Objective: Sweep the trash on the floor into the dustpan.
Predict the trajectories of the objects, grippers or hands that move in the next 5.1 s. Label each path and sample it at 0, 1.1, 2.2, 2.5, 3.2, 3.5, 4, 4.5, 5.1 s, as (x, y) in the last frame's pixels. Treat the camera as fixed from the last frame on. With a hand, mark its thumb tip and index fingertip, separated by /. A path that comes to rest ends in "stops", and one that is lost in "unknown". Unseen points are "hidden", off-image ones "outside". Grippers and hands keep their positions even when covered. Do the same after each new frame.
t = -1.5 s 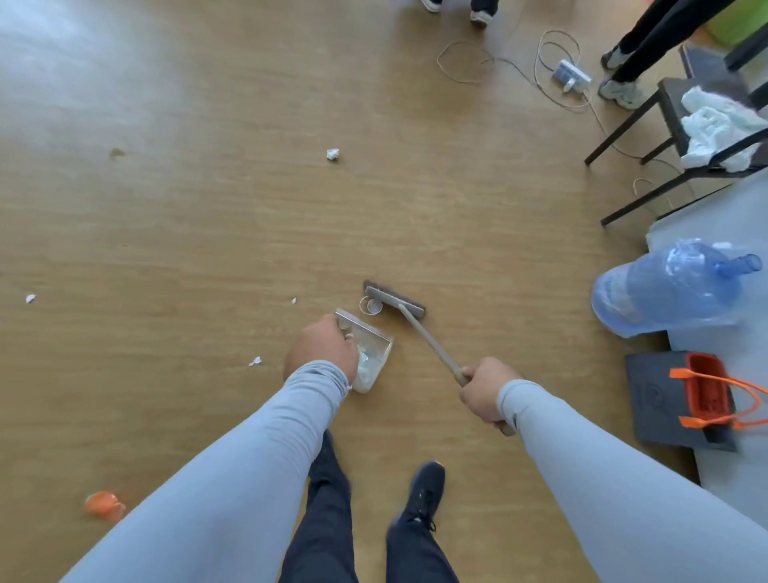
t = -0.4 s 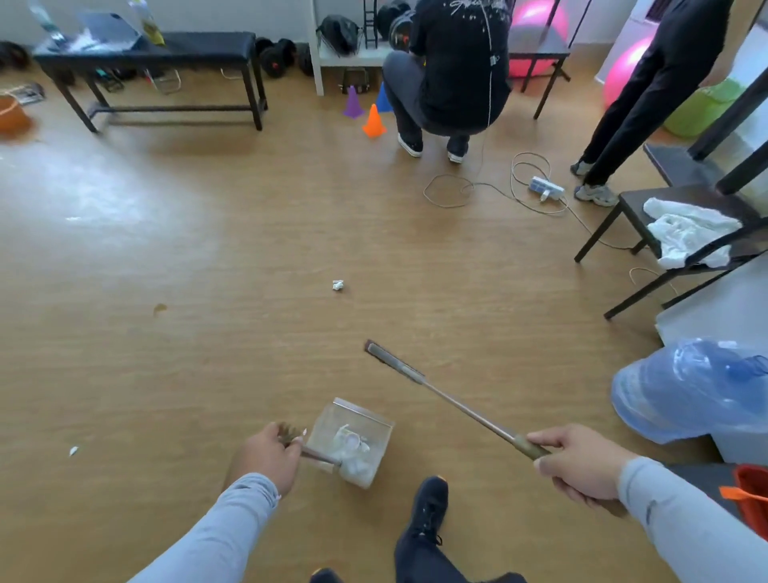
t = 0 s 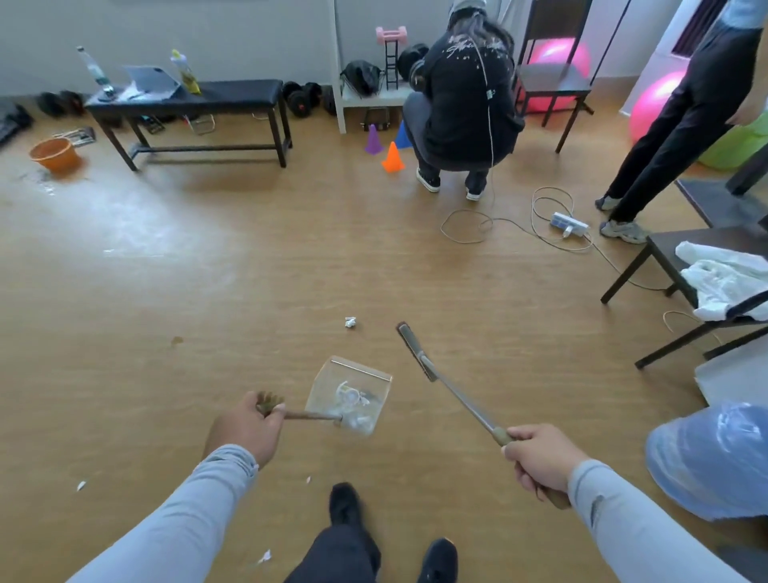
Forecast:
long-handled broom: (458, 394) (325, 263) (344, 236) (336, 265) (336, 269) (365, 259) (493, 246) (407, 226) (427, 202)
clear long-handled dustpan: (346, 399) (292, 276) (303, 278) (294, 279) (294, 283) (307, 273) (365, 229) (371, 207) (323, 184)
left hand: (280, 404)/(270, 409) (277, 275)/(275, 279) (273, 285)/(268, 287) (272, 284)/(268, 286) (268, 288)/(266, 289) (281, 276)/(282, 279) (326, 227)/(322, 228) (320, 189)/(318, 189) (290, 168)/(288, 169)
right hand: (511, 456)/(496, 435) (364, 265)/(356, 270) (365, 264)/(363, 267) (382, 271)/(368, 283) (370, 282)/(362, 295) (413, 264)/(410, 264) (489, 274)/(487, 271) (398, 253)/(395, 255) (420, 227)/(419, 221)

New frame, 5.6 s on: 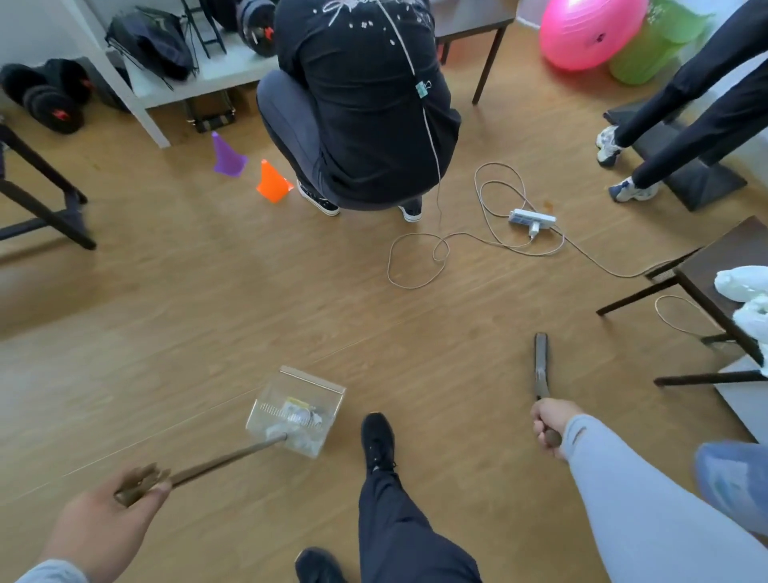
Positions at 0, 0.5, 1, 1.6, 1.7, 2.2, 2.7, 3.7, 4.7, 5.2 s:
long-handled broom: (542, 387) (371, 366) (261, 461) (198, 497) (155, 547) (154, 467) (117, 464) (41, 360) (32, 222) outside
clear long-handled dustpan: (293, 415) (226, 420) (53, 554) (49, 564) (35, 574) (10, 582) (7, 570) outside outside outside
left hand: (166, 486)/(155, 483) (78, 526)/(64, 520) outside outside outside outside outside outside outside outside
right hand: (546, 427)/(538, 423) (349, 458)/(351, 459) (329, 546)/(336, 491) outside outside (197, 543)/(201, 499) (179, 504)/(196, 456) (91, 353)/(113, 348) (49, 247)/(37, 249) (24, 104)/(42, 114)

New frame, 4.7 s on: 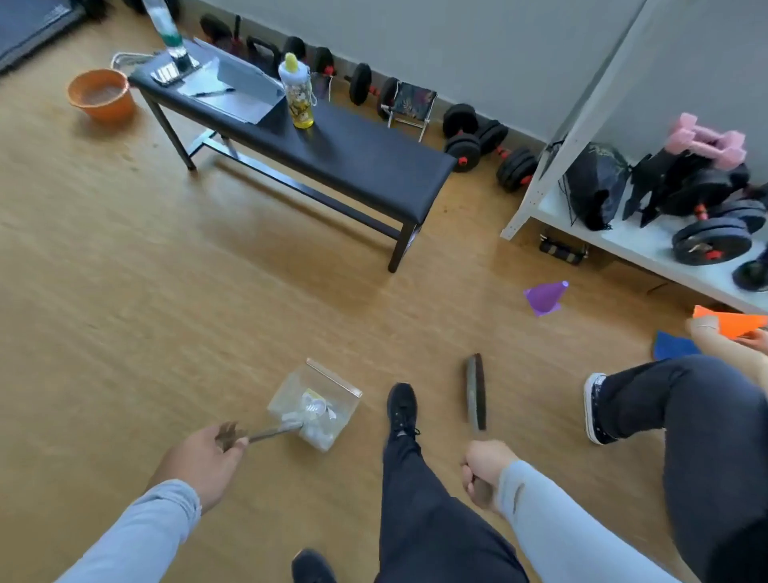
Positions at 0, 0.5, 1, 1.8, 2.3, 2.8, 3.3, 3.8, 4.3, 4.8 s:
long-handled broom: (479, 427) (502, 283) (468, 255) (421, 352) (248, 373) (290, 292) (182, 186) (157, 136) (129, 125) (75, 183)
clear long-handled dustpan: (312, 408) (342, 295) (341, 293) (209, 416) (103, 475) (70, 398) (60, 259) (48, 210) (62, 261) outside
left hand: (242, 440)/(239, 434) (270, 332)/(263, 328) (269, 331)/(265, 325) (119, 480)/(115, 470) outside outside outside outside outside outside
right hand: (473, 468)/(467, 469) (577, 336)/(560, 320) (476, 312)/(473, 305) (422, 400)/(417, 399) (309, 419)/(301, 398) (299, 320)/(299, 317) (204, 211)/(203, 214) (180, 159)/(186, 168) (171, 137)/(176, 136) (125, 200)/(125, 206)

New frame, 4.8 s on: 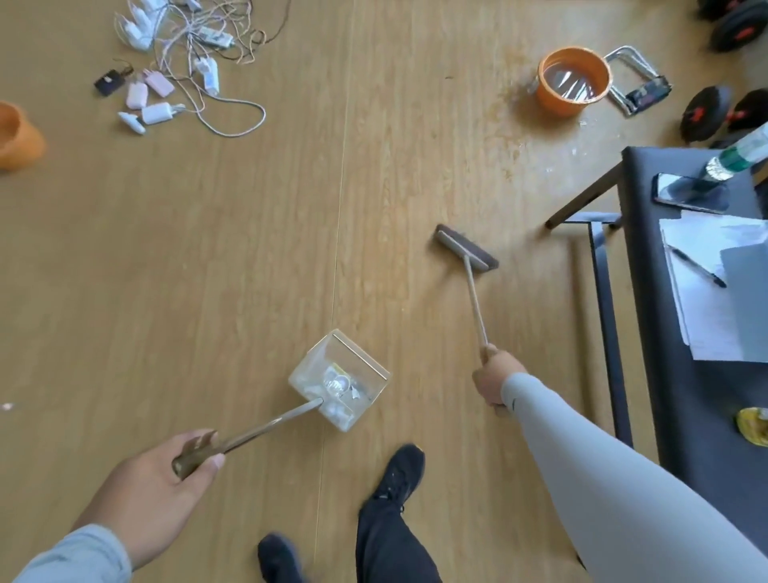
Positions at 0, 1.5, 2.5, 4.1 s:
long-handled broom: (473, 292) outside outside outside
clear long-handled dustpan: (336, 383) outside outside outside
left hand: (218, 462)/(217, 441) outside outside outside
right hand: (489, 377)/(480, 356) outside outside outside

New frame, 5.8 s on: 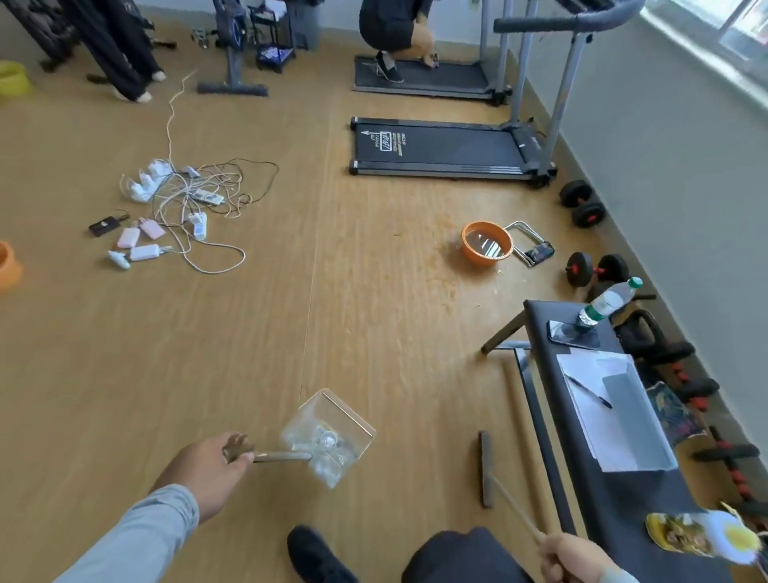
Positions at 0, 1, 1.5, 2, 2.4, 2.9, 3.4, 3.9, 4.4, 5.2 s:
long-handled broom: (506, 495) (372, 250) (274, 270) (208, 342) (201, 336) (2, 373) outside outside outside outside
clear long-handled dustpan: (325, 439) (245, 307) (192, 335) (103, 470) outside outside outside outside outside outside
left hand: (250, 455)/(244, 442) (188, 352)/(176, 356) (145, 406)/(132, 408) outside outside outside outside outside outside outside
right hand: (544, 565)/(551, 565) (369, 281)/(369, 273) (306, 304)/(305, 303) (269, 320)/(265, 326) (238, 338)/(233, 339) (16, 424)/(5, 424) outside outside outside outside

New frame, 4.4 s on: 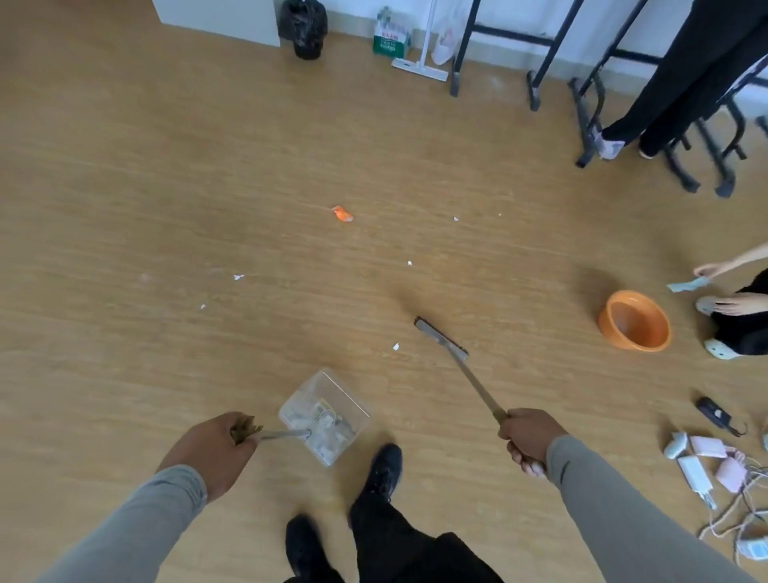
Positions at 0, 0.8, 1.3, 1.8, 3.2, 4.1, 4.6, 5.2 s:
long-handled broom: (468, 374) (417, 374) (384, 378) (387, 314) (126, 218) (126, 227) (159, 187) (179, 197)
clear long-handled dustpan: (323, 418) (318, 372) (312, 373) (282, 378) (68, 276) (50, 264) (70, 240) (107, 223)
small white paper scrap: (396, 347) (332, 366) hidden hidden hidden hidden hidden hidden
left hand: (256, 430)/(250, 418) (291, 379)/(289, 380) (289, 376)/(288, 375) (240, 390)/(242, 386) (12, 292)/(17, 295) (13, 279)/(18, 283) (35, 251)/(38, 257) (78, 223)/(77, 232)
right hand: (508, 437)/(499, 436) (505, 418)/(490, 399) (453, 418)/(440, 402) (436, 360)/(430, 355) (175, 223)/(175, 221) (163, 230)/(167, 229) (199, 187)/(203, 187) (217, 185)/(226, 192)

